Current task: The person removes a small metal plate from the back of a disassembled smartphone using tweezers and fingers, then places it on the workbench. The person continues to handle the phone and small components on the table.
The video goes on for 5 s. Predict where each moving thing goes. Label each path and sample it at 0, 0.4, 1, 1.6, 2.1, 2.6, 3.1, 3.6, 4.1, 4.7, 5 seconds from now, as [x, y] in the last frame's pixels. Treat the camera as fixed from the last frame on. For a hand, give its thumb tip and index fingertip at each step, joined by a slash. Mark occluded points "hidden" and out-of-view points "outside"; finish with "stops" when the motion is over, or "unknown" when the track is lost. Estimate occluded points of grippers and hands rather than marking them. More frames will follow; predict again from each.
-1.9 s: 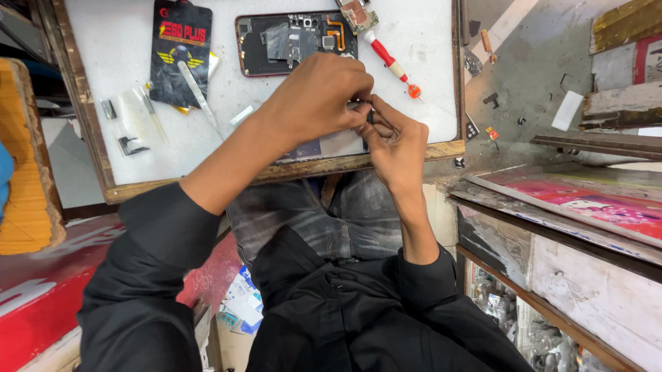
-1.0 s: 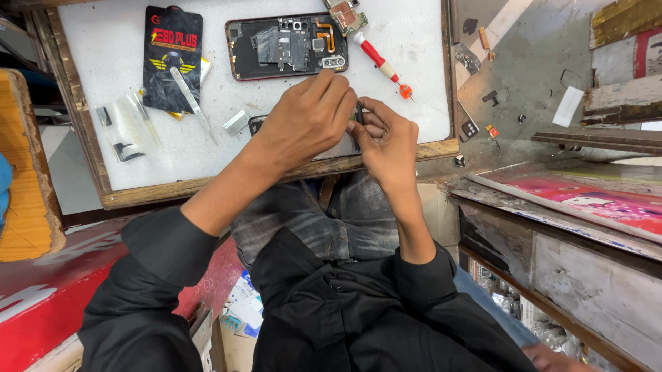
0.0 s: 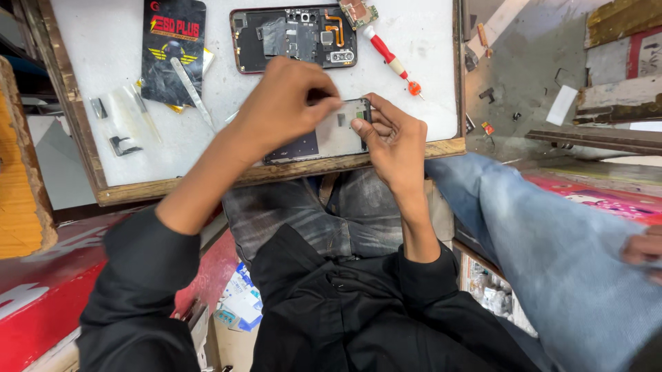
left hand: [343, 103]/[339, 96] [328, 112]/[326, 104] [349, 112]/[343, 105] [304, 116]/[298, 110] [290, 118]/[283, 113] [285, 118]/[279, 112] [300, 115]/[299, 109] [308, 118]/[305, 106] [308, 116]/[305, 107] [278, 124]/[275, 110] [316, 102]/[310, 94]

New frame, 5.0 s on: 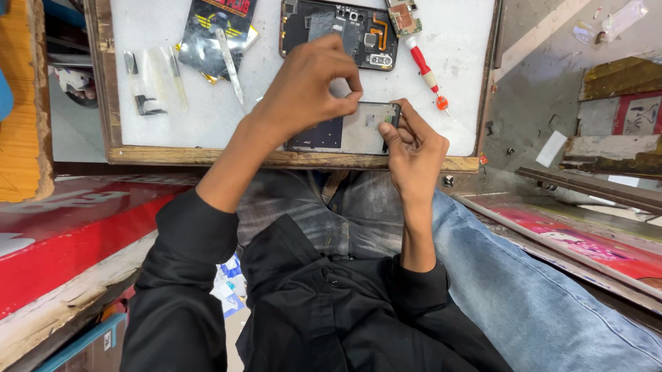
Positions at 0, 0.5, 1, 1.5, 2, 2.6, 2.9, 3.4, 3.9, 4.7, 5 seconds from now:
phone display frame with grey and black back: [342, 128] [341, 131] [343, 132] [340, 125] [343, 128] [343, 131] [346, 126] [345, 127] [345, 128] [353, 120] [351, 118]
left hand: [354, 95]/[350, 86] [368, 107]/[361, 96] [363, 108]/[352, 98] [299, 102]/[293, 95] [304, 103]/[298, 94] [326, 107]/[320, 100] [314, 110]/[305, 102] [323, 104]/[318, 98] [305, 103]/[305, 92] [245, 81]/[231, 85] [231, 88]/[222, 85]
right hand: [379, 119]/[398, 90] [378, 114]/[400, 88] [381, 117]/[400, 89] [380, 118]/[398, 90] [380, 118]/[398, 91] [381, 119]/[397, 90] [385, 121]/[405, 93] [384, 120]/[405, 92] [382, 118]/[401, 91] [387, 129]/[409, 100] [370, 142]/[388, 119]

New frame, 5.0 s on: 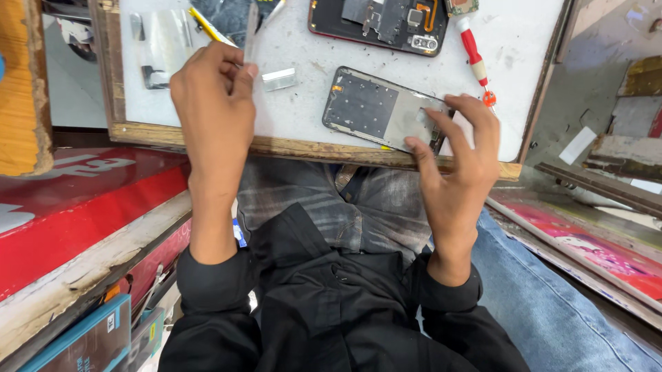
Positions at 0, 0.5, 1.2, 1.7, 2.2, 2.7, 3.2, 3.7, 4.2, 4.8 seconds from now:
metal tweezers: [250, 41] [224, 40] [234, 33] stops
left hand: [253, 65]/[242, 61] [281, 82]/[270, 56] [393, 97]/[392, 88] [400, 101]/[399, 93] [390, 88]/[389, 86] [397, 99]/[395, 90] [396, 100]/[396, 89] [396, 97]/[395, 88] [396, 103]/[395, 92] [393, 104]/[395, 89]
right hand: [406, 141]/[431, 118] [383, 161]/[407, 118] [378, 163]/[394, 114] [377, 165]/[397, 122] [378, 165]/[397, 116] [378, 163]/[397, 116] [375, 164]/[397, 119] stops

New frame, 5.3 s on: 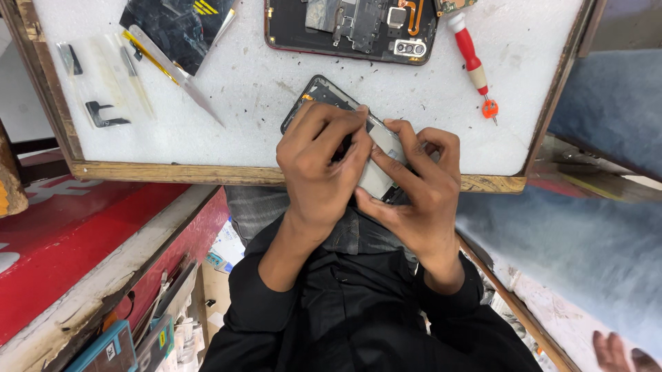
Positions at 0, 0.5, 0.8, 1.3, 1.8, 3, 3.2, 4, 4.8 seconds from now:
phone display frame with grey and black back: [369, 141] [366, 139] [367, 139] [364, 139] [368, 139] [370, 138] [370, 138] [362, 134] [343, 146]
left hand: [365, 130]/[360, 118] [364, 126]/[359, 116] [362, 128]/[360, 112] [351, 122]/[347, 106] [361, 126]/[360, 117] [363, 119]/[361, 112] [363, 120]/[361, 114] [345, 106]/[344, 93] [322, 99]/[320, 91]
right hand: [356, 192]/[372, 146] [357, 190]/[370, 147] [357, 190]/[370, 145] [359, 189]/[368, 143] [359, 189]/[370, 142] [361, 188]/[373, 145] [359, 187]/[371, 141] [357, 191]/[371, 138] [337, 100]/[334, 92]

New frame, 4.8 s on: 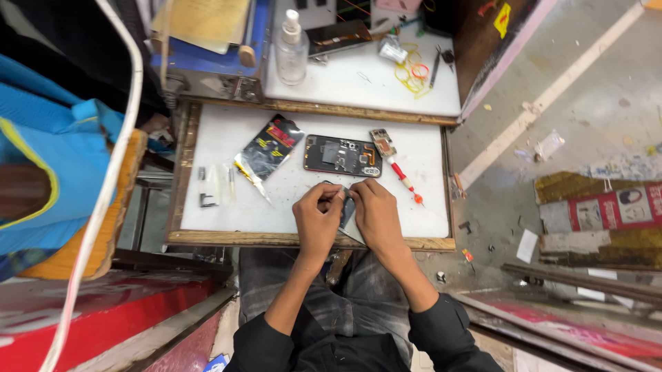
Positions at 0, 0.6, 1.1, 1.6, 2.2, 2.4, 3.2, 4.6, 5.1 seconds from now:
left hand: [341, 193]/[340, 190] [328, 204]/[330, 199] [341, 215]/[345, 199] [343, 216]/[346, 202] [339, 220]/[342, 205] [340, 216]/[342, 205] [339, 213]/[343, 203] stops
right hand: [352, 189]/[350, 185] [348, 195]/[352, 187] [354, 190]/[366, 197] [354, 197]/[361, 198] [358, 204]/[358, 199] [359, 209]/[357, 195] [347, 188]/[358, 190] [351, 188]/[353, 182] [362, 205]/[362, 196]

